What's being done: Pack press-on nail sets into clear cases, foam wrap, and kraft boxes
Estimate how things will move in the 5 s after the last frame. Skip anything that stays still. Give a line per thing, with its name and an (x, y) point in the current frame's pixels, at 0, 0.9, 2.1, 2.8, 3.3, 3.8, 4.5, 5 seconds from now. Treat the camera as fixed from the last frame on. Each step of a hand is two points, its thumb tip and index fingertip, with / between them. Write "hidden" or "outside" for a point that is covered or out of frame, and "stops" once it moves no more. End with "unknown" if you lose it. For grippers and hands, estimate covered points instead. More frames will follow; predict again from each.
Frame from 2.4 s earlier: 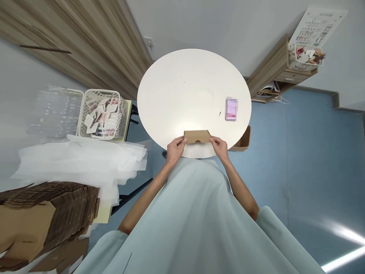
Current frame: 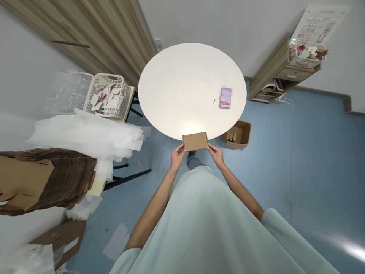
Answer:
small kraft cardboard box: (195, 142) (253, 151) (250, 134) (235, 137) (239, 136) (239, 136) (239, 136) hidden
left hand: (187, 148)/(185, 144) (242, 150)/(242, 147) (249, 136)/(249, 136) (234, 133)/(235, 133) (239, 133)/(239, 134) (263, 132)/(259, 134) (263, 127)/(260, 131) (199, 141)/(203, 141)
right hand: (207, 146)/(206, 144) (262, 161)/(261, 159) (249, 137)/(251, 137) (237, 140)/(236, 140) unknown

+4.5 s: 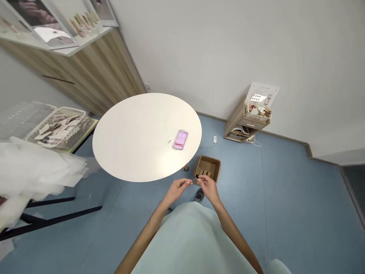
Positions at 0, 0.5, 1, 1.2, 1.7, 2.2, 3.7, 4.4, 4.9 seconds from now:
card of pink press-on nails: hidden hidden hidden hidden hidden hidden (46, 134) (48, 142) (43, 140)
left hand: (191, 181)/(194, 183) (102, 198)/(116, 195) (29, 196)/(53, 190) (5, 185)/(30, 182) (20, 161)/(29, 160) (30, 139)/(33, 137) (30, 132)/(44, 141) (28, 139)/(66, 142) (33, 144)/(62, 139)
right hand: (198, 178)/(197, 177) (125, 192)/(131, 194) (66, 185)/(74, 186) (43, 175)/(53, 176) (31, 149)/(42, 153) (3, 146)/(21, 152) (45, 139)/(56, 145) (44, 146)/(55, 155) (28, 149)/(35, 153)

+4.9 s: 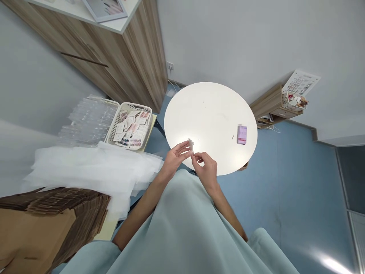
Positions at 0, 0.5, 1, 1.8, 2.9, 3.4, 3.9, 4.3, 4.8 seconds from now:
card of pink press-on nails: (191, 146) (187, 147) (186, 155) (191, 146) (194, 148) (194, 154) (197, 153) (204, 150) (210, 146)
left hand: (192, 151)/(190, 142) (181, 148)/(180, 145) (181, 150)/(191, 149) (187, 145)/(183, 139) (187, 148)/(186, 152) (192, 146)/(190, 154) (196, 145)/(193, 146) (198, 148)/(198, 148) (207, 150)/(204, 155)
right hand: (193, 156)/(192, 158) (193, 154)/(194, 157) (191, 158)/(192, 164) (196, 151)/(196, 155) (202, 145)/(201, 149) (203, 153)/(200, 154) (203, 161)/(201, 157) (212, 152)/(209, 151) (215, 142)/(212, 145)

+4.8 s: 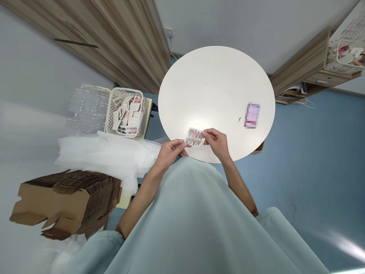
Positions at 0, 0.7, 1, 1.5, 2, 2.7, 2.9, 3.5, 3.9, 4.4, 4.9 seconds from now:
card of pink press-on nails: (194, 137) (175, 134) (171, 135) (173, 134) stops
clear hinged plastic case: hidden hidden hidden hidden hidden hidden hidden (131, 131) (179, 139) (189, 145) (182, 151)
left hand: (190, 142)/(190, 146) (171, 138)/(172, 138) (166, 139)/(167, 136) (127, 129)/(133, 125) (83, 124)/(73, 116) (93, 118)/(74, 111) (88, 122)/(62, 112) (131, 142)/(112, 117) (172, 148)/(167, 121) (187, 155)/(187, 132) (184, 162)/(187, 140)
right hand: (202, 132)/(201, 135) (174, 139)/(173, 126) (173, 139)/(173, 128) (146, 129)/(146, 120) (107, 125)/(102, 122) (110, 128)/(107, 126) (114, 129)/(110, 127) (149, 133)/(149, 124) (179, 151)/(180, 134) (189, 159)/(190, 135) (180, 164)/(182, 143)

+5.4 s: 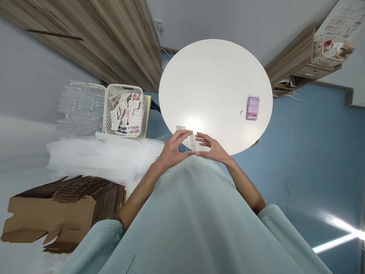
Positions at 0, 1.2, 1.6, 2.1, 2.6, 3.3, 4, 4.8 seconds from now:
card of pink press-on nails: (181, 128) (181, 128) (181, 128) (181, 128) (181, 128) (181, 128) (180, 130) (188, 123)
clear hinged plastic case: (193, 142) (189, 138) (191, 138) (190, 141) (190, 140) (184, 135) (151, 143) (167, 136)
left hand: (197, 152)/(196, 132) (194, 149)/(192, 128) (195, 149)/(192, 127) (193, 148)/(192, 131) (187, 147)/(191, 132) (182, 137)/(182, 123) (148, 144)/(146, 135) (162, 134)/(164, 129)
right hand: (193, 155)/(194, 133) (189, 152)/(192, 126) (190, 144)/(191, 131) (189, 151)/(189, 133) (195, 147)/(192, 135) (190, 130)/(191, 131) (181, 132)/(183, 125) (190, 122)/(193, 121)

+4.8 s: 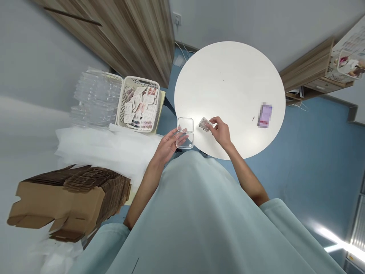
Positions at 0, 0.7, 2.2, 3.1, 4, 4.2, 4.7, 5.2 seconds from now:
card of pink press-on nails: (205, 125) (217, 140) (217, 147) (214, 143) (196, 130) (195, 129) (193, 131) (189, 130)
clear hinged plastic case: (185, 136) (217, 135) (216, 144) (214, 142) (196, 130) (194, 129) (193, 131) (189, 130)
left hand: (181, 134)/(182, 128) (211, 131)/(214, 126) (208, 134)/(212, 132) (209, 136)/(209, 129) (193, 133)/(189, 131) (192, 133)/(188, 130) (190, 133)/(188, 133) (173, 140)/(173, 138)
right hand: (207, 124)/(209, 123) (218, 137)/(217, 136) (229, 144)/(225, 140) (218, 149)/(217, 152) (198, 135)/(199, 139) (196, 134)/(198, 138) (197, 135)/(197, 139) (191, 132)/(189, 134)

